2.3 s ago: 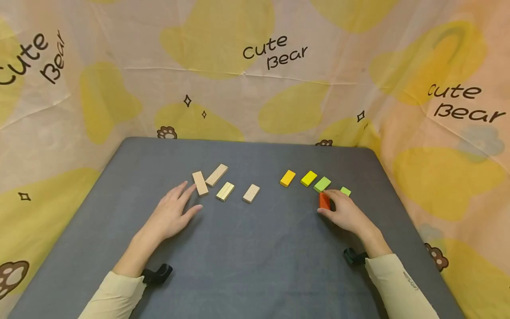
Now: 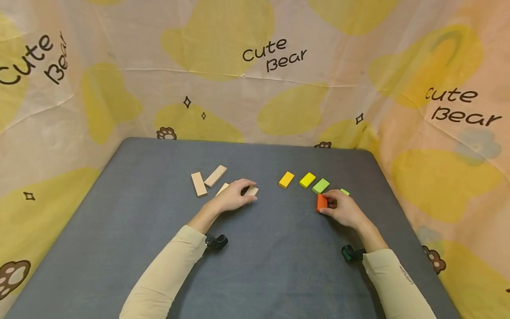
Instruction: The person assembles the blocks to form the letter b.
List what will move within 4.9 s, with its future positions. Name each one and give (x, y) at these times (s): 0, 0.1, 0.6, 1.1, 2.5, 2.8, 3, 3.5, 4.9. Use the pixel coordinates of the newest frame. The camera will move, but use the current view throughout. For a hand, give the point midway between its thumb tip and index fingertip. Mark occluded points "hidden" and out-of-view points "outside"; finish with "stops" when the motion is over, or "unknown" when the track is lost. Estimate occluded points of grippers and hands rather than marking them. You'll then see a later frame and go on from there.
short pale wooden block: (252, 192) (251, 193) (249, 196) (246, 198) (225, 222) (226, 226) stops
left hand: (253, 191) (252, 193) (249, 196) (246, 198) (225, 223) (227, 227) (228, 228) (230, 230) (222, 194)

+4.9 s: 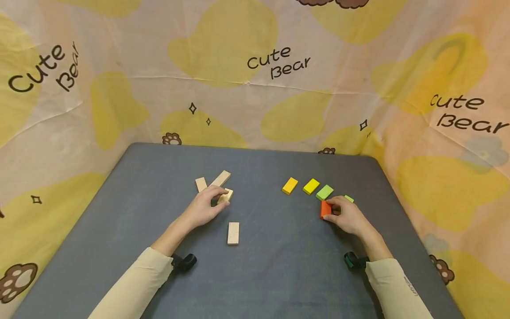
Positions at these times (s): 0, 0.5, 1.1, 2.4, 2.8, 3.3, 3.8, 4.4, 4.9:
short striped wooden block: (226, 196) (226, 196) (225, 200) (233, 206) (234, 211) stops
left hand: (226, 199) (228, 194) (226, 201) (234, 206) (235, 211) (235, 213) (234, 212) (234, 211) (228, 201)

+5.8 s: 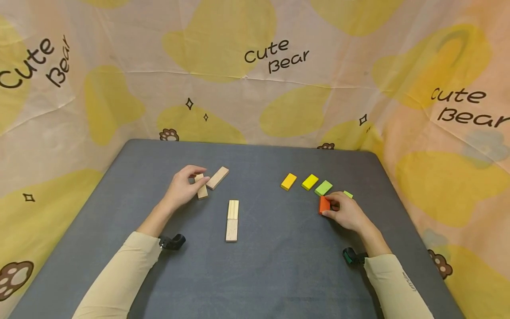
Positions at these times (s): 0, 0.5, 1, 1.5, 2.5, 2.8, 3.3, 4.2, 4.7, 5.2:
long wooden block: (201, 186) (201, 185) (201, 185) (201, 186) (205, 184) (210, 182) (221, 181) (234, 185) stops
left hand: (203, 175) (200, 179) (198, 184) (199, 185) (203, 184) (208, 182) (220, 180) (233, 184) stops

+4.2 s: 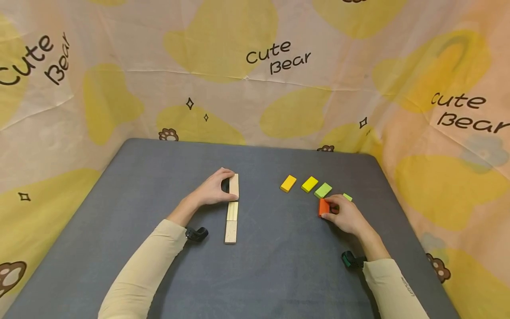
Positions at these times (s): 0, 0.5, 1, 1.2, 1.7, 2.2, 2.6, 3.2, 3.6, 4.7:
long wooden block: (223, 175) (223, 175) (223, 175) (223, 175) (223, 175) (219, 178) (217, 180) (218, 176) (223, 172) (236, 165)
left hand: (233, 185) (233, 187) (233, 187) (230, 184) (225, 176) (221, 177) (215, 180) (215, 177) (221, 172) (235, 166)

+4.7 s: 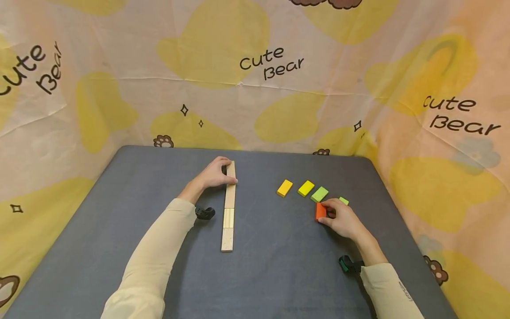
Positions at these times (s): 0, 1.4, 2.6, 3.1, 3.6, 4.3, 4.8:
red-orange block: (320, 212) (320, 212) (320, 212) (318, 212) (318, 214) (314, 215) (308, 210)
left hand: (231, 171) (230, 172) (227, 180) (228, 185) unknown

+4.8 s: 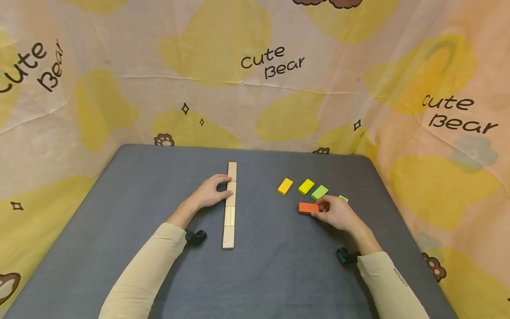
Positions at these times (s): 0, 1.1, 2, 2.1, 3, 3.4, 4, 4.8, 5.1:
red-orange block: (308, 208) (276, 192) (254, 187) (252, 187) (246, 198) stops
right hand: (311, 211) (279, 195) (256, 190) (254, 190) (247, 199) (247, 199) (246, 198) (265, 189) (277, 184)

